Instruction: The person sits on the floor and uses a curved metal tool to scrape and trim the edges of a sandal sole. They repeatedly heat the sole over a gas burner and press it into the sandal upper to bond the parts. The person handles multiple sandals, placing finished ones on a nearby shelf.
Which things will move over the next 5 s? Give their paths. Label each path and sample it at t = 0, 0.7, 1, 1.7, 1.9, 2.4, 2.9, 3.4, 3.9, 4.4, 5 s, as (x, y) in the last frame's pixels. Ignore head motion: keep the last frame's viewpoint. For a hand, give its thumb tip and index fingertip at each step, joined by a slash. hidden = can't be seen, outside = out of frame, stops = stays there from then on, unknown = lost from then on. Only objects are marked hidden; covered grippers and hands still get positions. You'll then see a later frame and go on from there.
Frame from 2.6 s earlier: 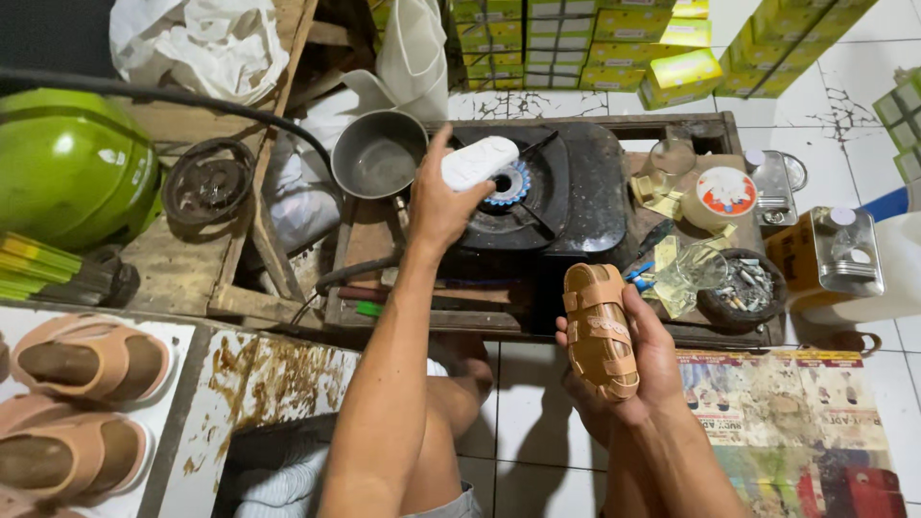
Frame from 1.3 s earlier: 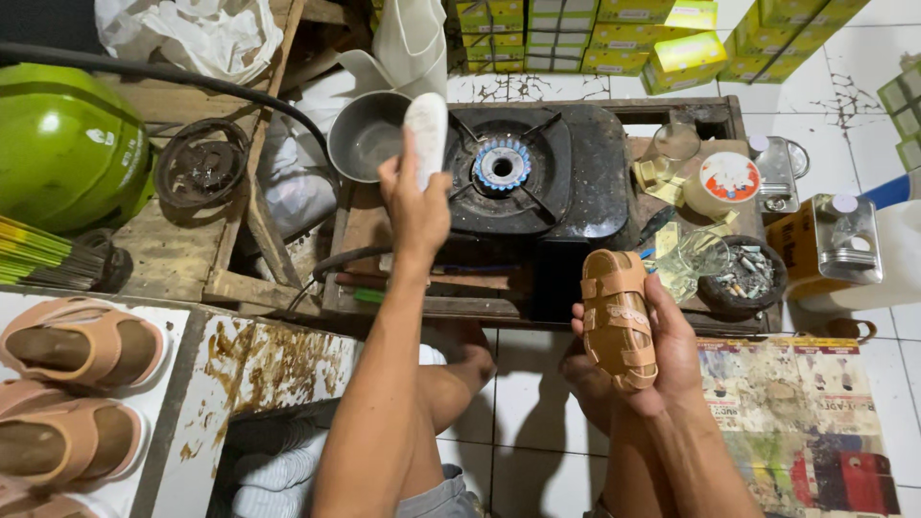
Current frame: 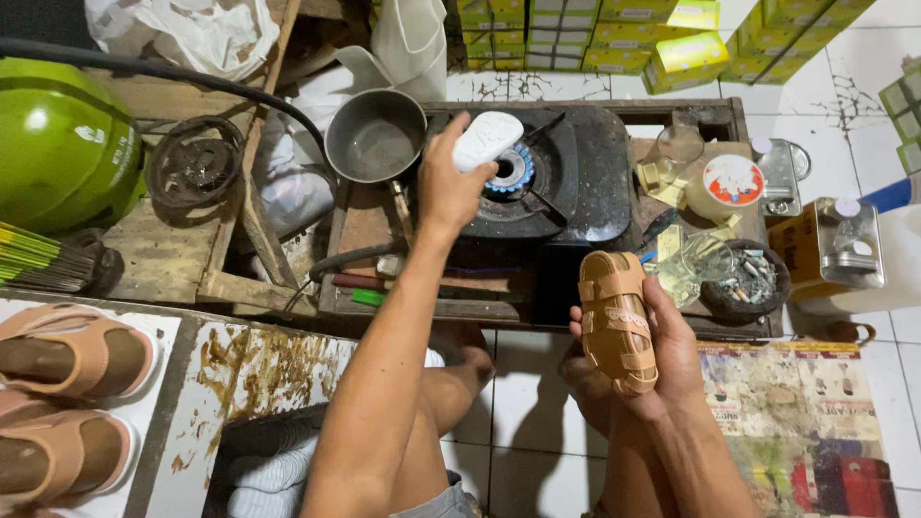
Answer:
white sandal sole: (486, 140) (507, 150) (476, 195) (506, 370) (532, 363) (543, 363) (542, 358) (496, 369) (543, 511) (556, 493) (560, 496)
tan sandal upper on a shoe last: (617, 321) (641, 317) (585, 225) (530, 170) (469, 102) (506, 152) (499, 155) (616, 322) outside outside outside
left hand: (496, 158)/(462, 100) (510, 181)/(482, 131) (478, 241)/(453, 180) (498, 347)/(527, 338) (524, 342)/(548, 317) (544, 343)/(554, 307) (496, 313)/(558, 303) (447, 328)/(488, 292) (497, 472)/(531, 414) outside/(553, 460) outside/(554, 472)
right hand: (657, 281)/(604, 277) (680, 281)/(639, 267) (604, 181)/(587, 191) (486, 146)/(517, 144) (438, 79)/(460, 64) (468, 130)/(503, 127) (451, 103)/(484, 105) (670, 277)/(585, 272) outside/(635, 467) outside/(634, 505) outside

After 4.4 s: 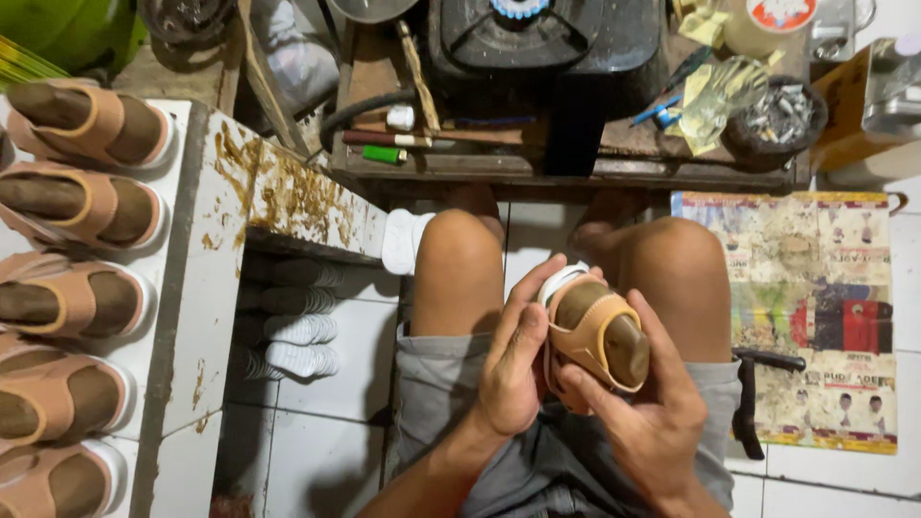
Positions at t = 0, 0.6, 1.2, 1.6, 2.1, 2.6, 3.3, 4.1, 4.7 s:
white sandal sole: (561, 282) (564, 289) (561, 356) (558, 360) (555, 361) (563, 366) (574, 394) (639, 440) (603, 433)
tan sandal upper on a shoe last: (593, 334) (593, 347) (589, 417) (586, 419) (581, 419) (598, 421) (616, 437) (677, 501) (609, 504)
left hand: (530, 306)/(560, 260) (529, 316)/(560, 274) (521, 390)/(562, 336) (519, 390)/(562, 338) (516, 392)/(558, 339) (522, 389)/(569, 349) (546, 429)/(572, 380) outside/(633, 414) (559, 442)/(595, 437)
right hand: (570, 374)/(635, 298) (566, 388)/(632, 316) (549, 454)/(635, 380) (550, 453)/(623, 383) (542, 456)/(622, 385) (610, 451)/(644, 376) (577, 484)/(634, 400) (732, 479)/(707, 410) (632, 500)/(650, 439)

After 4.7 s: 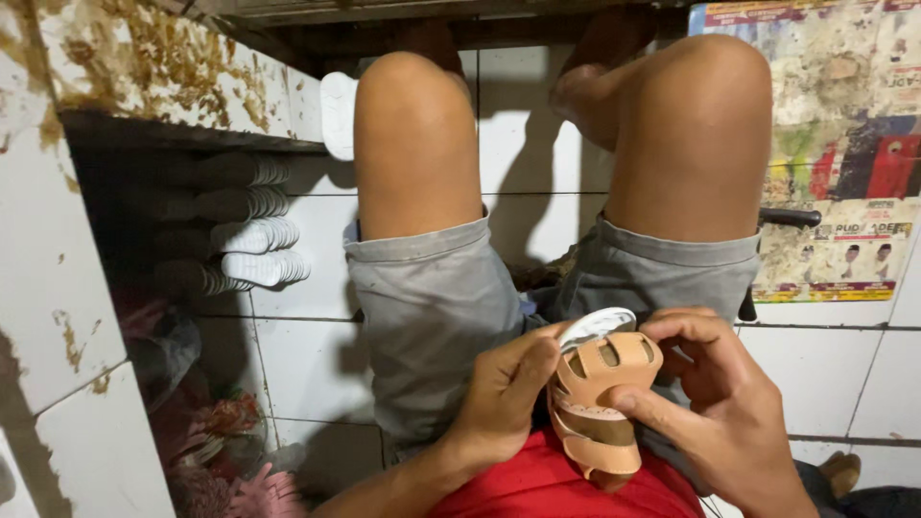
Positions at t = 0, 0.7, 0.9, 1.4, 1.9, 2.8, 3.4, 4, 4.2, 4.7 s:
white sandal sole: (594, 327) (590, 341) (591, 304) (598, 171) (595, 136) (662, 211) (602, 266) (610, 283) (611, 292) (616, 303)
tan sandal upper on a shoe last: (600, 400) (598, 401) (592, 374) (528, 139) (603, 94) (617, 250) (579, 333) (583, 339) (582, 340) (576, 336)
left hand: (545, 343)/(585, 330) (571, 378)/(588, 347) (578, 367)/(569, 296) (615, 202)/(564, 58) (627, 162)/(614, 63) (533, 246)/(571, 143) (549, 306)/(576, 238) (575, 348)/(589, 259) (598, 363)/(596, 287) (584, 341)/(573, 265)
right hand: (625, 394)/(648, 328) (609, 395)/(650, 322) (632, 384)/(628, 303) (571, 296)/(633, 214) (649, 162)/(677, 97) (595, 333)/(639, 236) (633, 321)/(625, 256) (641, 329)/(639, 270) (642, 331)/(639, 286) (647, 327)/(635, 289)

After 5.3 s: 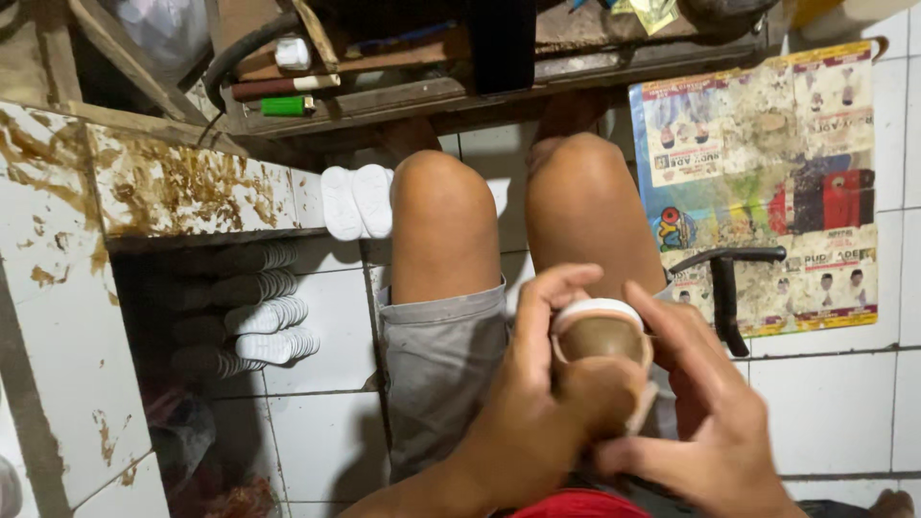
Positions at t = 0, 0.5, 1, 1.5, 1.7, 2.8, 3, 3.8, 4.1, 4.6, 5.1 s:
white sandal sole: (597, 309) (610, 299) (583, 298) (594, 299) (584, 288) (588, 285) (591, 283) (661, 431) (589, 285) (606, 296) (607, 321)
tan sandal upper on a shoe last: (604, 363) (647, 356) (548, 319) (553, 314) (548, 308) (551, 300) (554, 301) (601, 433) (566, 322) (563, 329) (560, 336)
dark curved cobbler's hammer: (724, 275) (724, 275) (727, 278) (723, 275) (736, 312) (744, 375) (739, 381) (756, 353) (735, 277) (733, 252) (758, 294)
left hand: (623, 378)/(588, 282) (609, 329)/(618, 287) (512, 282)/(528, 235) (549, 302)/(560, 247) (554, 295)/(569, 252) (520, 255)/(540, 220) (506, 247)/(530, 221) (583, 460)/(622, 406) (582, 359)/(560, 292) (587, 342)/(576, 298) (576, 303)/(582, 293)
right hand: (603, 464)/(638, 296) (694, 405)/(670, 279) (708, 290)/(720, 249) (666, 275)/(620, 273) (649, 311)/(619, 282) (676, 368)/(642, 341) (689, 383)/(636, 360) (734, 342)/(659, 331) (713, 296)/(648, 298) (687, 289)/(632, 282) (678, 306)/(643, 288)

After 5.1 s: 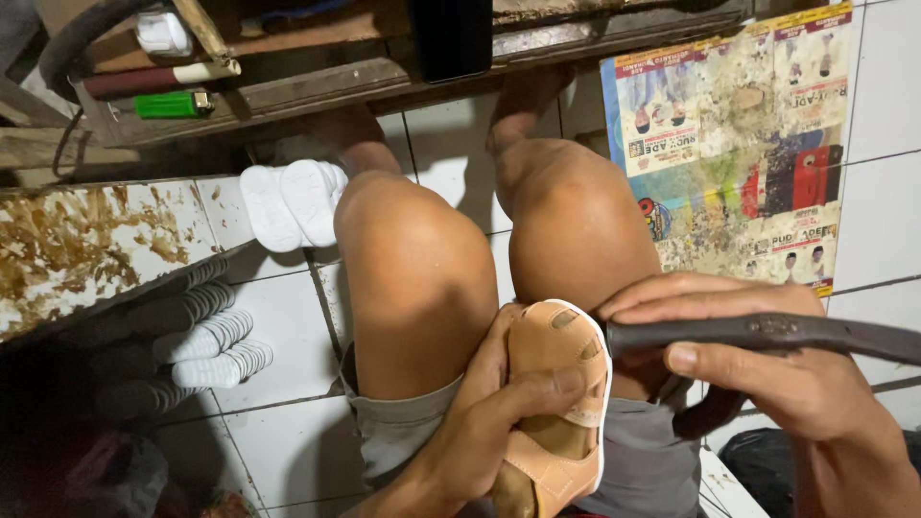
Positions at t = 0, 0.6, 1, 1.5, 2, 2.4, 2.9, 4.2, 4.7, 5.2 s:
white sandal sole: (604, 386) (603, 367) (592, 362) (586, 344) (585, 329) (591, 336) (589, 308) (601, 316) (601, 329) (597, 316)
tan sandal upper on a shoe last: (553, 406) (553, 394) (545, 385) (537, 367) (537, 363) (543, 370) (548, 378) (582, 359) (589, 367) (569, 354)
dark curved cobbler's hammer: (763, 337) (753, 426) (746, 418) (734, 450) (730, 405) (736, 383) (755, 376) (782, 340) (807, 308) (804, 269)
left hand: (571, 375)/(570, 340) (557, 359)/(561, 322) (541, 347)/(557, 319) (542, 324)/(563, 306) (548, 344)/(540, 301) (548, 338)/(547, 305) (576, 357)/(555, 316) (628, 407)/(579, 331) (623, 410)/(580, 331) (604, 402)/(568, 344)
right hand: (681, 362)/(637, 332) (668, 438)/(628, 402) (675, 430)/(630, 402) (651, 432)/(624, 396) (648, 404)/(616, 373) (670, 372)/(631, 341) (649, 369)/(627, 324) (730, 368)/(662, 342) (712, 367)/(653, 335) (703, 341)/(638, 310)

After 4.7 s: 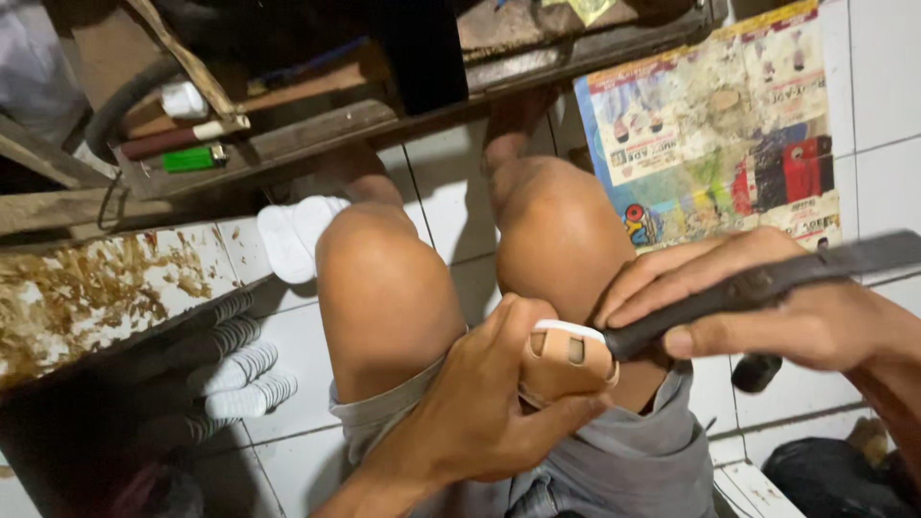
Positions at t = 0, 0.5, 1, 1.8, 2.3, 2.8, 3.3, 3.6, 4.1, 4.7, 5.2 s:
white sandal sole: (576, 328) (575, 317) (550, 361) (537, 294) (542, 292) (537, 273) (543, 274) (536, 282) (537, 283) (558, 293) (555, 346)
tan sandal upper on a shoe last: (567, 366) (552, 355) (555, 433) (495, 329) (497, 323) (490, 311) (495, 313) (491, 314) (498, 319) (515, 316) (511, 378)
dark curved cobbler's hammer: (755, 291) (749, 254) (777, 306) (724, 393) (732, 398) (725, 429) (700, 436) (722, 428) (724, 394) (723, 358) (736, 384)
left hand: (601, 404)/(557, 332) (583, 398)/(553, 347) (544, 447)/(476, 335) (489, 303)/(427, 248) (504, 304)/(427, 253) (491, 280)/(466, 245) (488, 278)/(478, 243) (502, 297)/(418, 234) (535, 320)/(427, 255) (568, 339)/(465, 258) (500, 374)/(476, 274)
right hand: (675, 355)/(620, 329) (666, 331)/(605, 307) (740, 314)/(672, 302) (677, 372)/(618, 327) (661, 383)/(617, 347) (635, 397)/(613, 349) (644, 402)/(607, 345) (661, 419)/(622, 370) (645, 384)/(603, 348) (661, 366)/(624, 338) (693, 405)/(636, 388)

